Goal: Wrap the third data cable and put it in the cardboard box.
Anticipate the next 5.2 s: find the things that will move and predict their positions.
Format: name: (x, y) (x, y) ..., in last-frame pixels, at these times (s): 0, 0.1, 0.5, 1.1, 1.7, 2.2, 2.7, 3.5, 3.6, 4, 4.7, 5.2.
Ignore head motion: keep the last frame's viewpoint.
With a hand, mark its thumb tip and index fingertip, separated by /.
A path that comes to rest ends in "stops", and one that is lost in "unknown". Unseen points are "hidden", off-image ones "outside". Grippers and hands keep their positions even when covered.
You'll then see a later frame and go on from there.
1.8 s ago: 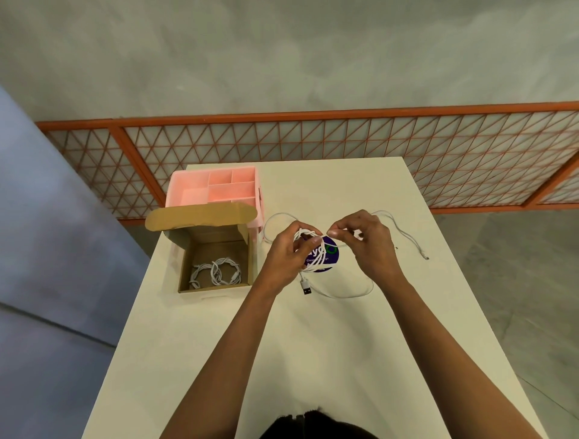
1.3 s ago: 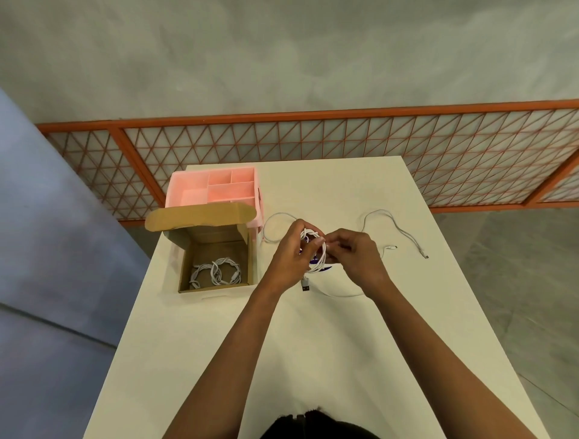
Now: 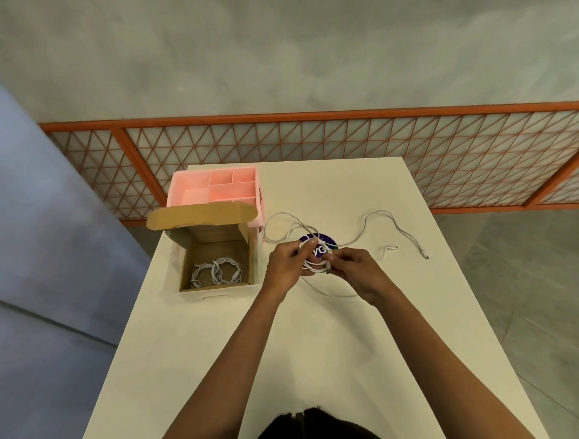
white data cable: (315, 258) (316, 257) (316, 257) (310, 256) (306, 258) (302, 256) (301, 256) (285, 265) (284, 265) (278, 268) (242, 274) (203, 259)
left hand: (314, 239)/(319, 255) (312, 237)/(318, 254) (311, 240)/(319, 250) (309, 241)/(318, 249) (306, 243)/(314, 251) (295, 256)/(299, 256) (292, 252)/(296, 252) (274, 262)/(278, 259) (273, 263)/(276, 258) (268, 259)/(270, 255) (227, 271)/(229, 265) (189, 255)/(189, 251)
right hand: (328, 257)/(322, 259) (328, 254)/(322, 254) (328, 252)/(336, 241) (323, 256)/(322, 248) (319, 263)/(315, 256) (313, 260)/(317, 249) (308, 255)/(306, 245) (290, 260)/(287, 252) (288, 265)/(283, 253) (279, 277)/(273, 265) (251, 274)/(246, 271) (211, 255)/(214, 254)

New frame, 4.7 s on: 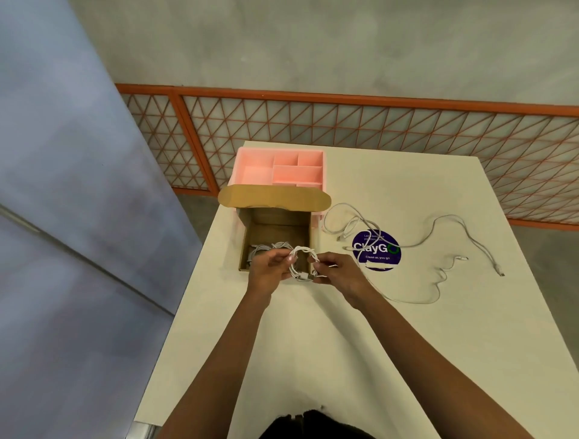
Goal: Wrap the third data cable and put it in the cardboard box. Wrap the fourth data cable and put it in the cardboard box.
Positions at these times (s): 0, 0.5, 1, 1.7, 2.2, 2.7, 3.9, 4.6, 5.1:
white data cable: (304, 262) (261, 241) (263, 234) stops
white data cable: (416, 302) (416, 302) (416, 302) (416, 302) (416, 302) (387, 305) (386, 245) (373, 267) (375, 269)
grey data cable: (409, 245) (409, 245) (409, 245) (409, 245) (409, 245) (409, 245) (423, 270) (449, 280) (437, 291)
left hand: (291, 258)/(292, 252) (251, 235)/(250, 231) (241, 234)/(237, 239) (259, 245)/(258, 243) (354, 252)/(355, 247) (350, 232)/(350, 231) (379, 225)/(378, 229) (353, 213)/(366, 222) (355, 218)/(367, 235)
right hand: (315, 264)/(309, 260) (272, 237)/(274, 237) (269, 224)/(275, 230) (297, 248)/(291, 245) (387, 266)/(383, 266) (375, 236)/(370, 227) (403, 225)/(397, 223) (383, 262)/(385, 266) (408, 251)/(393, 237)

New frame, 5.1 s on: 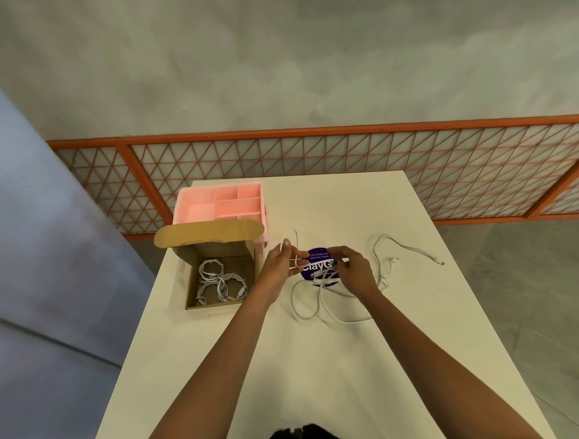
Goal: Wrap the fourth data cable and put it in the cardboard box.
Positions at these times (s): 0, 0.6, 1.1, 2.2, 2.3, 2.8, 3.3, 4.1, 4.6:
white data cable: (320, 285) (319, 265) (337, 261) (309, 257) (309, 252) (313, 251) (308, 243) (296, 252) (312, 253)
left hand: (287, 240)/(299, 255) (309, 252)/(318, 266) (299, 219)/(315, 231) (308, 233)/(322, 238) (311, 236)/(327, 241) (310, 230)/(333, 243) (301, 225)/(326, 223) (296, 224)/(306, 215) (309, 232)/(338, 236)
right hand: (342, 263)/(329, 253) (320, 232)/(315, 249) (321, 217)/(323, 232) (306, 238)/(322, 257) (306, 226)/(322, 246) (315, 211)/(325, 229) (326, 213)/(328, 230) (305, 243)/(321, 261) (323, 203)/(336, 222)

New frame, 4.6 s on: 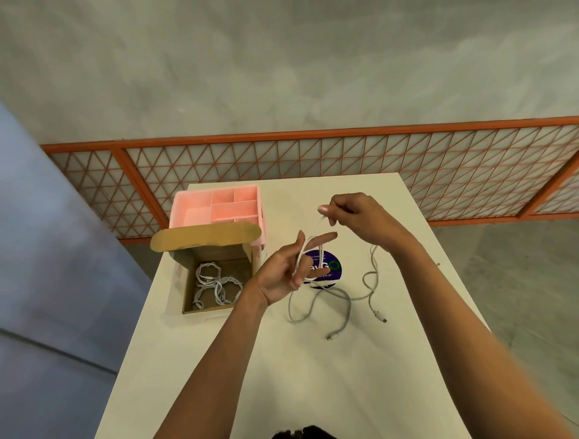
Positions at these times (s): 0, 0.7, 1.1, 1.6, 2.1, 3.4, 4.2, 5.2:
white data cable: (310, 256) (311, 254) (313, 252) (303, 227) (296, 246) (313, 258) (312, 251) (317, 251)
left hand: (307, 235)/(335, 238) (301, 236)/(305, 252) (296, 230)/(297, 249) (279, 212)/(303, 201) (292, 215)/(295, 204) (307, 234)/(309, 254) (304, 230)/(301, 247) (303, 232)/(299, 257)
right hand: (320, 206)/(333, 225) (316, 239)/(315, 253) (322, 234)/(325, 248) (331, 234)/(325, 245) (311, 262)/(315, 282) (328, 220)/(327, 221) (328, 238)/(322, 238) (323, 224)/(329, 244)

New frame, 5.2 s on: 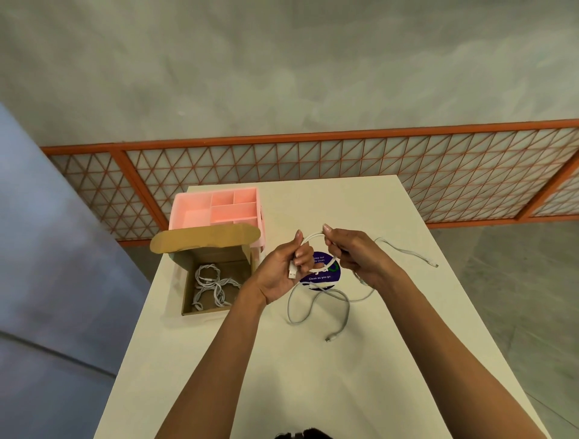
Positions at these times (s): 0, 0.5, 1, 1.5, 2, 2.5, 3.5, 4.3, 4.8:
white data cable: (316, 253) (314, 252) (311, 255) (320, 256) (316, 257) (311, 254) (317, 261) (316, 265) (320, 270)
left hand: (302, 233)/(298, 258) (300, 233)/(290, 255) (300, 233)/(288, 255) (308, 237)/(298, 260) (304, 237)/(298, 257) (295, 233)/(294, 255) (306, 244)/(308, 263) (302, 249)/(311, 255) (324, 257)/(327, 262)
right hand: (322, 225)/(327, 245) (335, 230)/(325, 243) (335, 260)/(334, 263) (335, 220)/(329, 227) (320, 245)/(313, 247) (314, 260)/(322, 246) (334, 224)/(328, 233) (321, 232)/(314, 241) (333, 237)/(327, 245)

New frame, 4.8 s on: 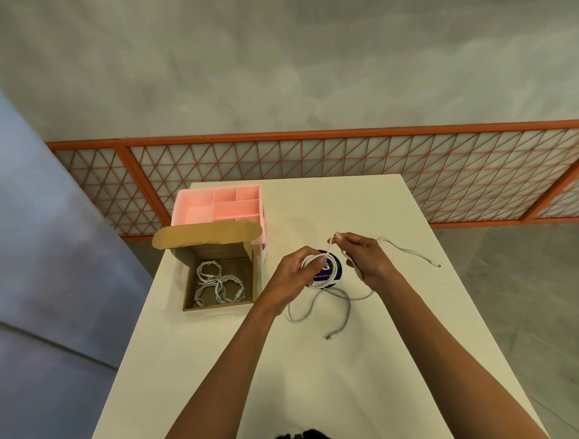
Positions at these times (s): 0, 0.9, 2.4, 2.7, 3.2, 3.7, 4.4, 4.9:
white data cable: (321, 268) (320, 262) (306, 256) (311, 256) (312, 264) (312, 264) (307, 262) (307, 262)
left hand: (325, 255)/(328, 260) (308, 245)/(314, 257) (293, 241)/(296, 256) (296, 245)/(301, 254) (307, 241)/(312, 251) (307, 241)/(312, 253) (312, 244)/(314, 246) (312, 245)/(313, 248)
right hand: (335, 235)/(329, 243) (320, 243)/(319, 250) (333, 238)/(323, 246) (334, 235)/(326, 237) (335, 236)/(331, 238) (333, 232)/(326, 237) (327, 236)/(318, 238) (323, 246)/(315, 244)

